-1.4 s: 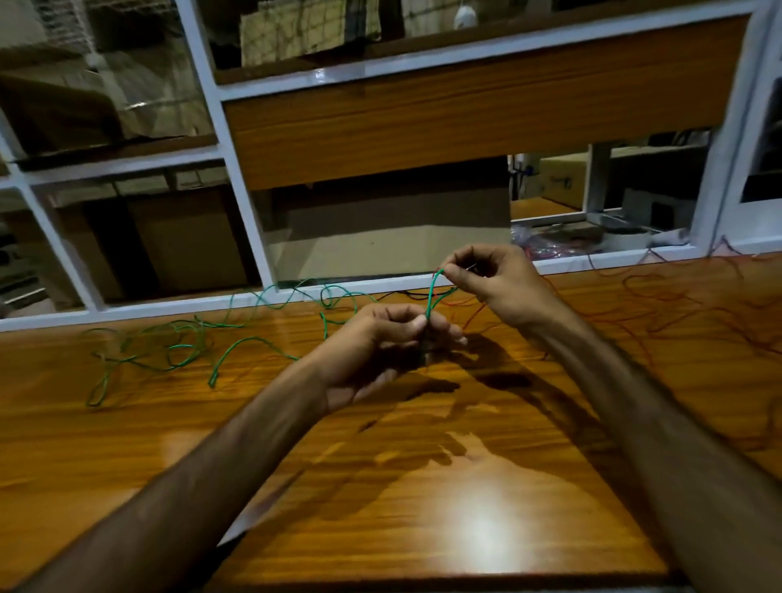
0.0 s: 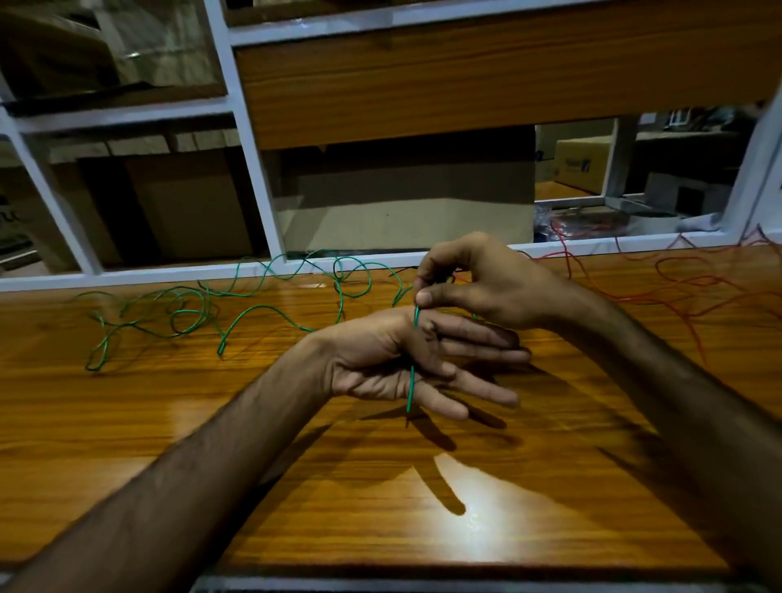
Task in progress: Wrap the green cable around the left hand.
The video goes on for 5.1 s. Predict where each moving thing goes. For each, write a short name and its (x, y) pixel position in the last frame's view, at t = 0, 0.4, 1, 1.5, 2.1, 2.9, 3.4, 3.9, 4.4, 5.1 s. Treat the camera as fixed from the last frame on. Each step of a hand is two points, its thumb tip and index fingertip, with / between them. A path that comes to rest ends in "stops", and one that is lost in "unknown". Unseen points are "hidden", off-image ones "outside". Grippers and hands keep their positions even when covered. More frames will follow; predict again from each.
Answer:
green cable: (340, 293) (338, 295) (262, 269) (271, 272) (337, 285) (313, 250) (339, 268) (382, 334) (385, 306) (397, 296)
left hand: (447, 375)/(507, 349) (443, 393)/(516, 342) (383, 277)/(361, 201) (401, 291)/(420, 253) (461, 335)/(496, 353) (371, 232)/(342, 184) (384, 239)/(399, 227) (410, 249)/(473, 311) (413, 356)/(465, 340) (438, 356)/(494, 334)
right hand: (416, 297)/(416, 297) (410, 286)/(408, 288) (400, 298)/(398, 321) (411, 269)/(404, 278) (402, 273)/(410, 274) (380, 313)/(388, 338) (393, 289)/(394, 301) (403, 263)/(407, 264) (402, 252)/(416, 258) unknown

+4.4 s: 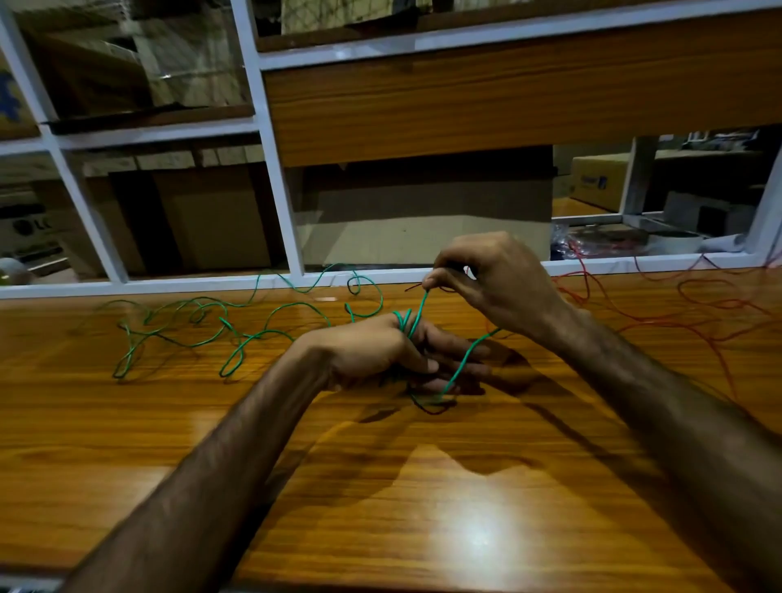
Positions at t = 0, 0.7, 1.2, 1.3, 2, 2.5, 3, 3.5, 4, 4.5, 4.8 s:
green cable: (404, 324) (418, 315) (381, 297) (368, 295) (390, 302) (391, 304) (441, 341) (412, 325) (337, 279) (365, 293) (372, 298)
left hand: (431, 374)/(484, 360) (458, 377)/(516, 356) (412, 279)/(386, 204) (375, 255)/(344, 202) (455, 298)/(452, 304) (423, 330)/(456, 317) (475, 406)/(551, 404) (453, 312)/(485, 222) (398, 254)/(356, 201) (391, 317)/(421, 302) (397, 342)/(440, 329)

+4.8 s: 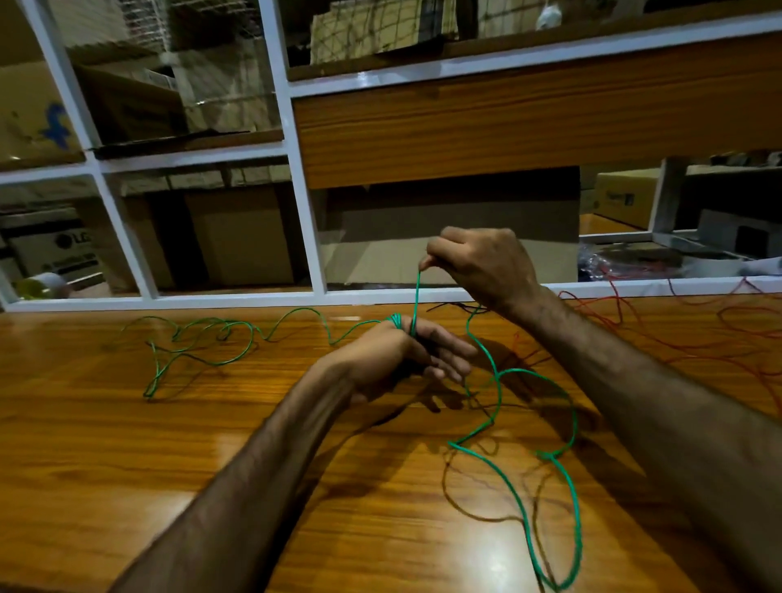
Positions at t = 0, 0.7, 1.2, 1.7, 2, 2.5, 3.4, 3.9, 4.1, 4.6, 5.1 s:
green cable: (398, 323) (401, 330) (313, 291) (323, 311) (382, 327) (336, 292) (394, 358) (369, 294) (332, 285) (315, 294) (392, 345)
left hand: (423, 368)/(467, 357) (433, 318)/(460, 252) (344, 242)/(316, 224) (382, 345)/(368, 332) (423, 360)/(438, 371) (347, 219)/(347, 226) (438, 309)/(451, 343) (283, 215)/(421, 216) (246, 227)/(345, 223) (341, 242)/(351, 235) (387, 251)/(462, 336)

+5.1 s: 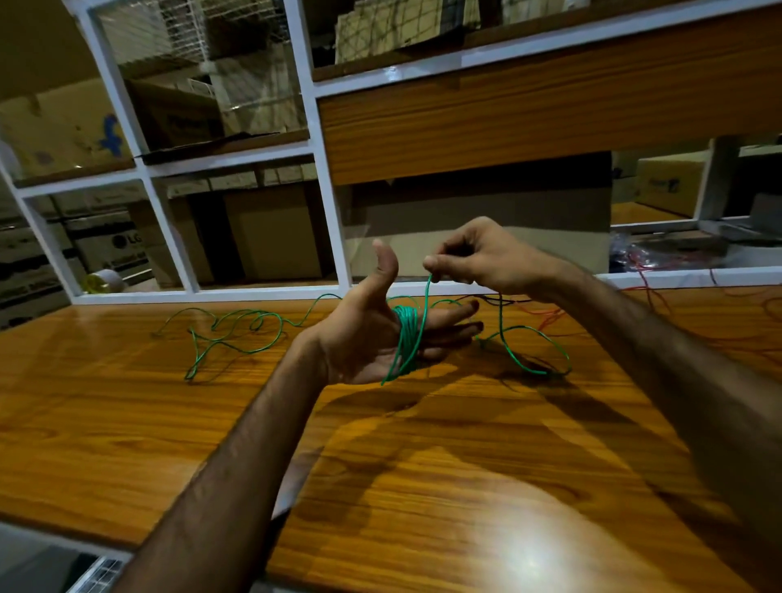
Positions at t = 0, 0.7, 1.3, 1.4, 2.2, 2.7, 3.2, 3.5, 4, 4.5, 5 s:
green cable: (407, 333) (381, 282) (343, 293) (364, 302) (402, 331) (365, 290) (361, 306) (404, 342) (404, 336) (367, 299) (373, 303)
left hand: (399, 240)/(477, 325) (312, 207)/(417, 216) (306, 234)/(331, 233) (346, 237)/(375, 242) (382, 244)/(479, 323) (298, 215)/(418, 231) (353, 247)/(393, 261) (396, 257)/(474, 343) (384, 244)/(484, 341) (298, 242)/(388, 245) (355, 241)/(398, 266)
right hand: (422, 264)/(432, 281) (420, 296)/(430, 320) (376, 324)/(387, 345) (379, 312)/(393, 331) (413, 271)/(425, 291) (411, 321)/(420, 340) (385, 306)/(395, 322) (396, 289)/(400, 295) (401, 282)/(427, 296) (401, 314)/(414, 333) (407, 311)/(421, 316)

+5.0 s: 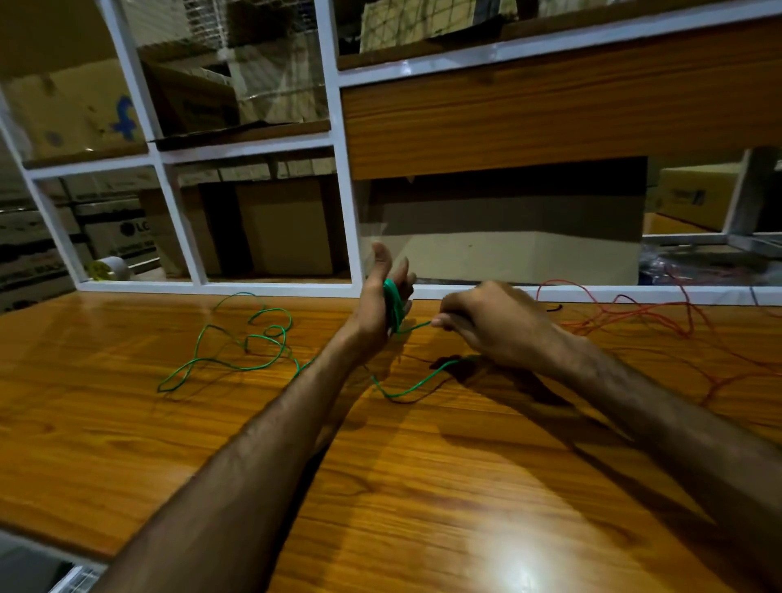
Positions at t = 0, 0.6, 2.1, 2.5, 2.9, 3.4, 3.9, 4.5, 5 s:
green cable: (393, 306) (441, 334) (383, 290) (400, 294) (436, 314) (461, 328) (443, 310) (383, 289) (422, 321)
left hand: (378, 239)/(420, 267) (464, 263)/(495, 301) (375, 225)/(396, 234) (443, 265)/(454, 287) (462, 343)/(494, 339) (478, 373)/(524, 375) (472, 278)/(516, 253) (374, 223)/(394, 234) (420, 245)/(472, 303)
right hand: (431, 317)/(445, 323) (449, 280)/(450, 283) (421, 317)/(431, 325) (444, 282)/(437, 276) (462, 269)/(468, 269) (453, 274)/(465, 281) (471, 316)/(465, 327) (409, 328)/(415, 351) (425, 292)/(427, 306)

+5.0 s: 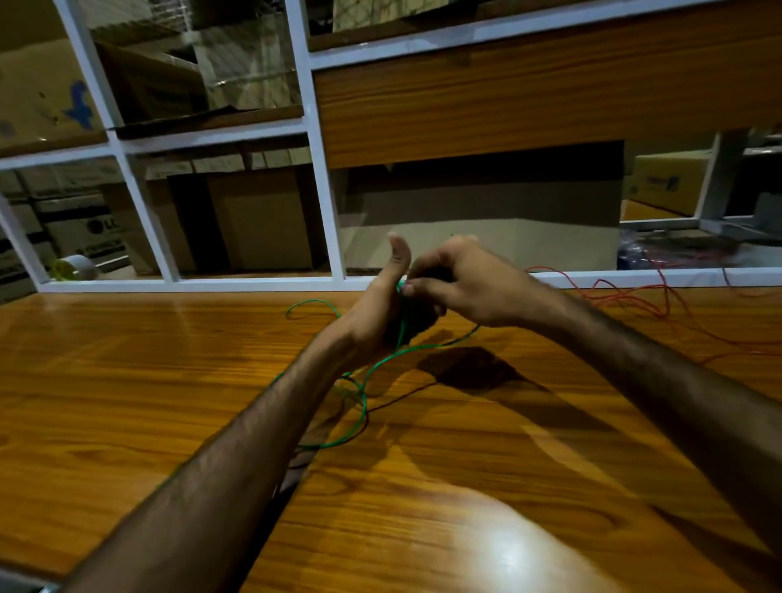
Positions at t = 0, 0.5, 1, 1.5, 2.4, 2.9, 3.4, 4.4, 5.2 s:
green cable: (402, 312) (424, 303) (420, 291) (424, 315) (337, 279) (413, 311) (447, 323) (361, 282) (420, 301)
left hand: (398, 232)/(453, 292) (463, 305)/(473, 329) (455, 288)/(459, 335) (453, 273)/(476, 345) (380, 247)/(344, 239) (449, 337)/(449, 351) (463, 372)/(517, 366) (397, 233)/(426, 276) (353, 205)/(494, 248)
right hand: (404, 281)/(407, 296) (419, 279)/(441, 286) (435, 281)/(440, 306) (441, 290)/(449, 316) (409, 302)/(410, 322) (443, 249)/(438, 268) (432, 249)/(430, 269) (394, 291)/(399, 313) (467, 286)/(461, 292)

